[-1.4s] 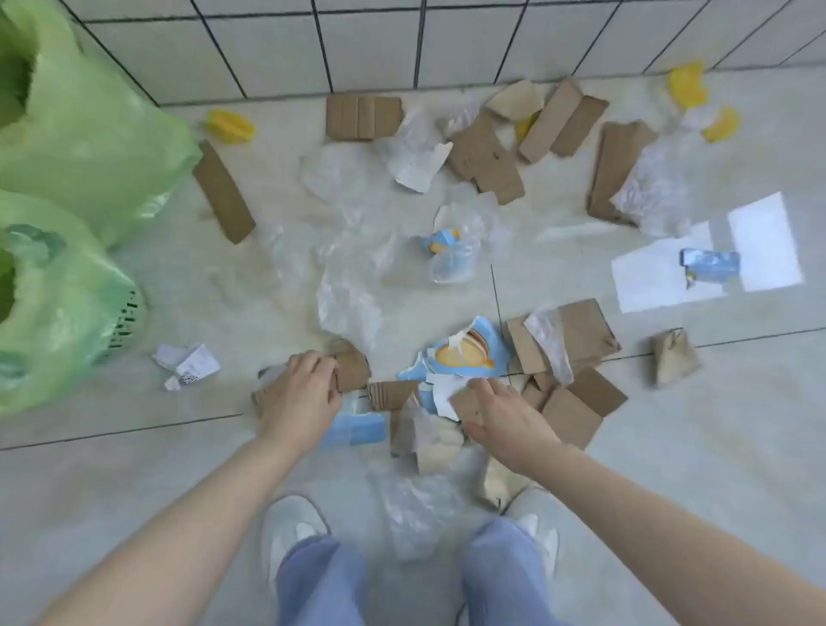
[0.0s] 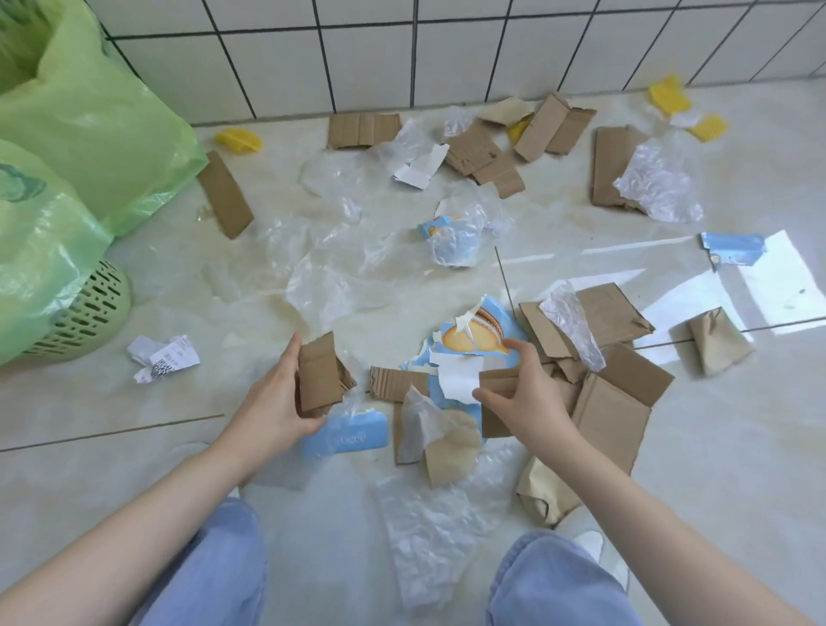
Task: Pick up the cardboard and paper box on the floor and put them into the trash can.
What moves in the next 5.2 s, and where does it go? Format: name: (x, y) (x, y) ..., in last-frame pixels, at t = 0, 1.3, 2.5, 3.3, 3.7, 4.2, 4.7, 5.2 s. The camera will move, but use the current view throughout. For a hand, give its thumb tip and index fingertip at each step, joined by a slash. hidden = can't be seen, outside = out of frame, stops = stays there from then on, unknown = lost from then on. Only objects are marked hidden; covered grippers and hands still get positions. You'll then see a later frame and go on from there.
folded torn cardboard pieces: (321, 374) (302, 354) (259, 308) (257, 347) (259, 319) (265, 344) (246, 323) (275, 308)
small cardboard scrap with blue-white carton piece: (496, 394) (455, 384) (451, 329) (460, 340) (407, 330) (335, 388) (351, 386) (380, 355)
flattened blue and white carton piece: (439, 374) (439, 374) (405, 356) (349, 329) stops
clear crinkled plastic sheet: (310, 445) (310, 445) (310, 445) (316, 401) (278, 386) (304, 406) (296, 386) (300, 369)
left hand: (332, 416)/(297, 328) (281, 381)/(297, 334) (269, 344)/(268, 330) (299, 366)/(286, 338) (277, 342)/(276, 313) (303, 358)/(291, 339) (263, 324)/(257, 310) (268, 307)/(263, 291)
right hand: (478, 390)/(502, 342) (446, 398)/(466, 381) (449, 336)/(455, 301) (440, 355)/(470, 327) (393, 343)/(412, 303) (340, 415)/(334, 376) (355, 399)/(352, 368) (384, 368)/(386, 339)

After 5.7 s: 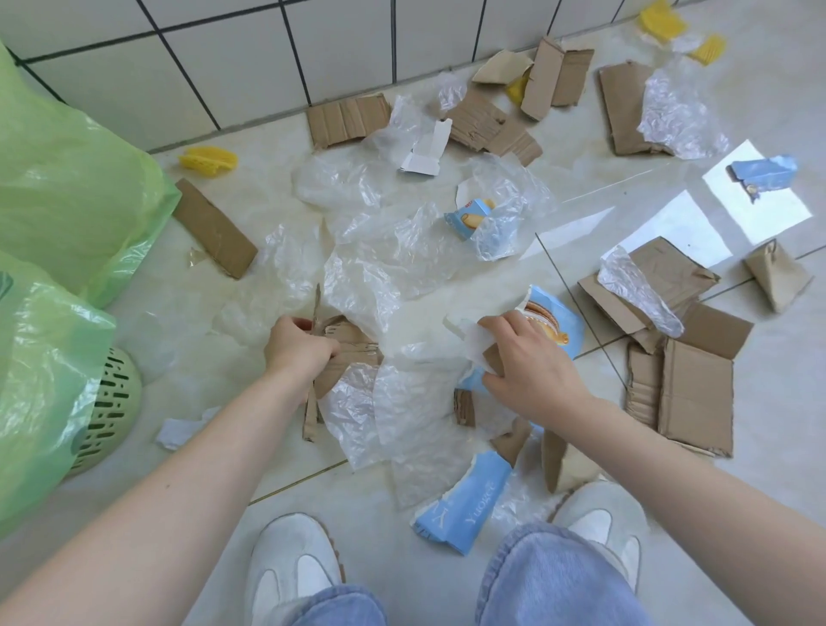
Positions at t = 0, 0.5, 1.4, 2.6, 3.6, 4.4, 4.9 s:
folded torn cardboard pieces: (336, 355) (351, 349) (244, 346) outside outside hidden hidden
small cardboard scrap with blue-white carton piece: (488, 355) (502, 357) (453, 323) outside outside hidden hidden
left hand: (335, 346)/(310, 324) (376, 333)/(339, 303) (262, 320)/(231, 283) outside outside outside (216, 250)/(222, 238)
right hand: (493, 366)/(484, 322) (507, 374)/(504, 333) (427, 330)/(434, 289) outside outside (107, 276)/(98, 254) (328, 190)/(322, 183)

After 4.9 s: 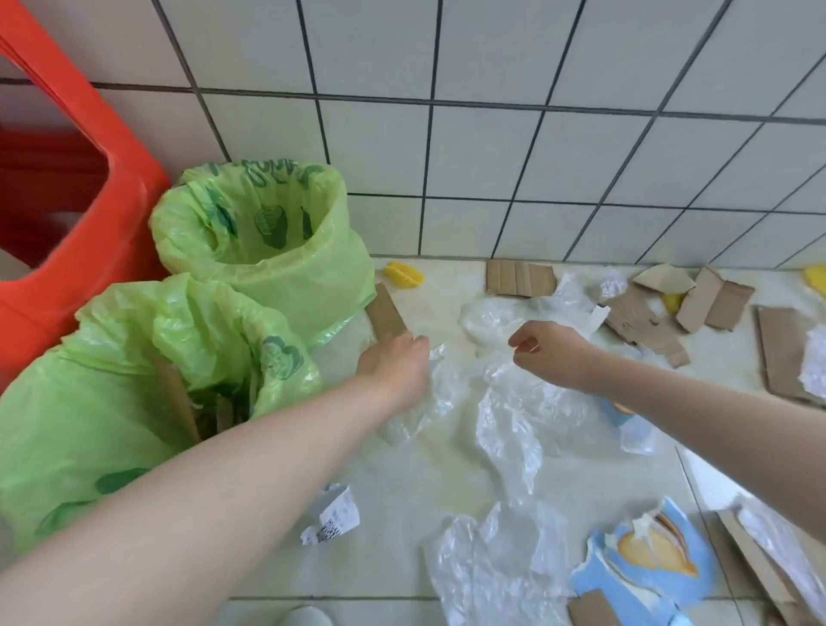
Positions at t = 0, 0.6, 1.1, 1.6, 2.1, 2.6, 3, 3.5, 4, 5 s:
long narrow cardboard strip: (386, 316) (394, 334) (392, 338) (433, 305) (478, 316) (549, 401) (599, 407) (604, 395) (619, 407) (562, 309)
creased rectangular cardboard piece: (520, 279) (520, 279) (518, 279) (505, 261) (606, 248) (729, 442) (716, 564) (688, 527) (702, 511) (646, 388)
large blue carton piece with bun picture: (656, 549) (656, 549) (656, 549) (656, 549) (656, 549) (656, 549) (656, 549) (637, 537) (634, 506) (586, 387)
small blue carton piece with bun picture: (617, 410) (617, 410) (617, 410) (617, 410) (617, 410) (617, 410) (617, 410) (629, 402) (634, 424) (593, 291)
crumpled clear plastic wrapper: (655, 403) (655, 403) (655, 403) (655, 403) (655, 403) (655, 403) (655, 403) (655, 403) (655, 403) (673, 383)
left hand: (415, 365)/(419, 355) (384, 337)/(416, 309) (388, 323)/(404, 312) (411, 303)/(419, 297) (484, 316)/(488, 304) (563, 414)/(582, 397) (595, 415)/(593, 406) (618, 396)/(613, 398) (635, 409)/(626, 412) (586, 303)/(584, 295)
right hand: (518, 352)/(509, 340) (523, 302)/(525, 290) (511, 296)/(509, 269) (517, 259)/(509, 253) (626, 234)/(608, 242) (747, 412)/(733, 408) (702, 538)/(707, 531) (681, 512)/(675, 489) (699, 493)/(690, 469) (646, 372)/(637, 361)

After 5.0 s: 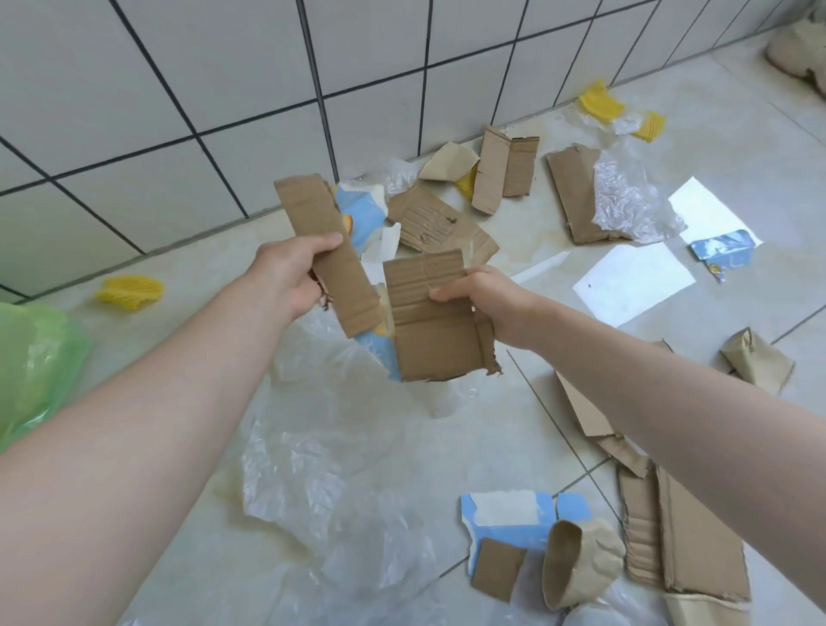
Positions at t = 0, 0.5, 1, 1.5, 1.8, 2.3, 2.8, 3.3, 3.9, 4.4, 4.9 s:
long narrow cardboard strip: (330, 256) (356, 242) (363, 278) (339, 261) (324, 276) (169, 336) outside outside outside hidden hidden
creased rectangular cardboard piece: (439, 316) (442, 334) (451, 343) (467, 311) (467, 312) (376, 337) (15, 484) outside outside outside hidden
large blue carton piece with bun picture: (383, 342) (402, 366) (409, 362) (421, 320) (419, 321) (313, 352) outside hidden outside hidden hidden
small blue carton piece with bun picture: (359, 217) (375, 218) (390, 261) (362, 232) (346, 242) (212, 272) outside outside outside outside outside
white torn carton piece: (382, 252) (382, 252) (393, 262) (374, 251) (362, 257) (235, 295) outside hidden hidden hidden hidden
crumpled clear plastic wrapper: (480, 286) (484, 272) (518, 263) (542, 275) stops
left hand: (343, 242)/(342, 231) (366, 223)/(358, 226) (374, 267)/(359, 260) (351, 250)/(349, 244) (334, 265)/(333, 259) (178, 315)/(182, 301) outside outside outside outside outside
right hand: (431, 299)/(419, 289) (424, 318)/(424, 307) (440, 325)/(452, 321) (465, 293)/(482, 298) (467, 293)/(486, 299) (376, 317)/(417, 327) outside unknown

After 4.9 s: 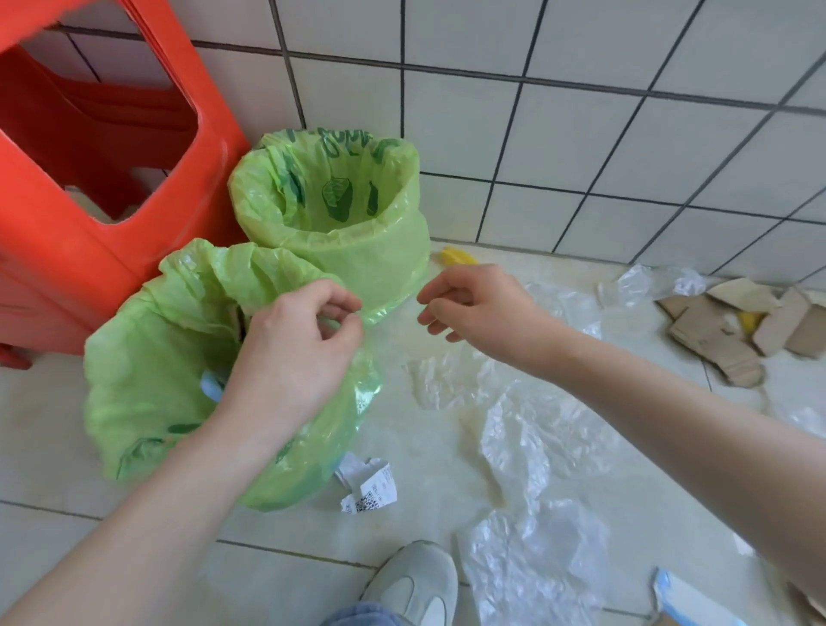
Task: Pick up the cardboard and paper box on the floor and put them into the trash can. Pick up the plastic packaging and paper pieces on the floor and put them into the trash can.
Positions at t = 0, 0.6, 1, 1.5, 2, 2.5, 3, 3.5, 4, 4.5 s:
crumpled white label with QR code: (366, 484) hidden hidden hidden (559, 515) outside hidden hidden hidden outside
flattened blue and white carton piece: (690, 601) (690, 601) (690, 601) (693, 616) (702, 570) (707, 613) outside (716, 623) (740, 595) (793, 566)
small square cardboard piece: outside outside outside outside outside outside (675, 610) (681, 582) (687, 555) (733, 518)
left hand: (355, 313)/(365, 305) (465, 445)/(463, 420) (409, 492)/(410, 436) (404, 468)/(426, 435) (536, 494)/(559, 497) (595, 616)/outside outside outside outside outside
right hand: (442, 303)/(420, 303) (664, 437)/(646, 428) (649, 554)/(666, 544) (670, 592)/(676, 565) (686, 528)/(688, 522) (648, 592)/(681, 574) (627, 623)/(651, 591) (640, 596)/(680, 597) (684, 549)/(727, 564) (757, 493)/(778, 513)

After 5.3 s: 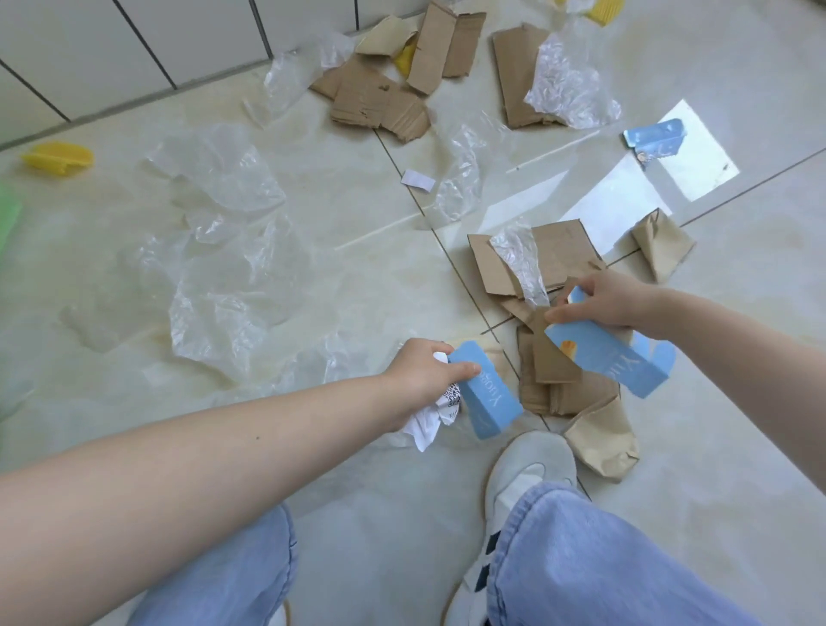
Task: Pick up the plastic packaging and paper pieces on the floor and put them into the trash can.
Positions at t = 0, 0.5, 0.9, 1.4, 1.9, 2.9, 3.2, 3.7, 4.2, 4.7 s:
crumpled white label with QR code: (431, 413) (435, 411) (425, 387) (325, 344) (78, 327) outside hidden hidden hidden outside
flattened blue and white carton piece: (609, 348) (622, 382) (618, 367) (507, 300) (289, 269) outside outside outside hidden hidden
folded blue carton piece with lettering: (484, 388) (484, 387) (476, 360) (370, 304) (181, 281) outside outside outside outside outside
small square cardboard piece: (555, 355) (572, 368) (566, 354) (438, 285) (172, 260) outside hidden hidden hidden hidden
crushed brown paper cup: (478, 370) (497, 364) (485, 341) (371, 285) (86, 233) hidden outside outside outside outside
large cardboard piece with flap: (587, 361) (584, 337) (575, 327) (434, 260) (153, 220) outside outside outside outside outside
left hand: (477, 364)/(463, 369) (477, 361)/(469, 367) (460, 329)/(454, 342) (329, 266)/(324, 269) (60, 236)/(53, 232) unknown
right hand: (542, 321)/(565, 317) (565, 333)/(596, 324) (562, 318)/(586, 316) (455, 237)/(482, 239) (204, 199)/(244, 139) outside outside outside outside (254, 264)/(240, 264)

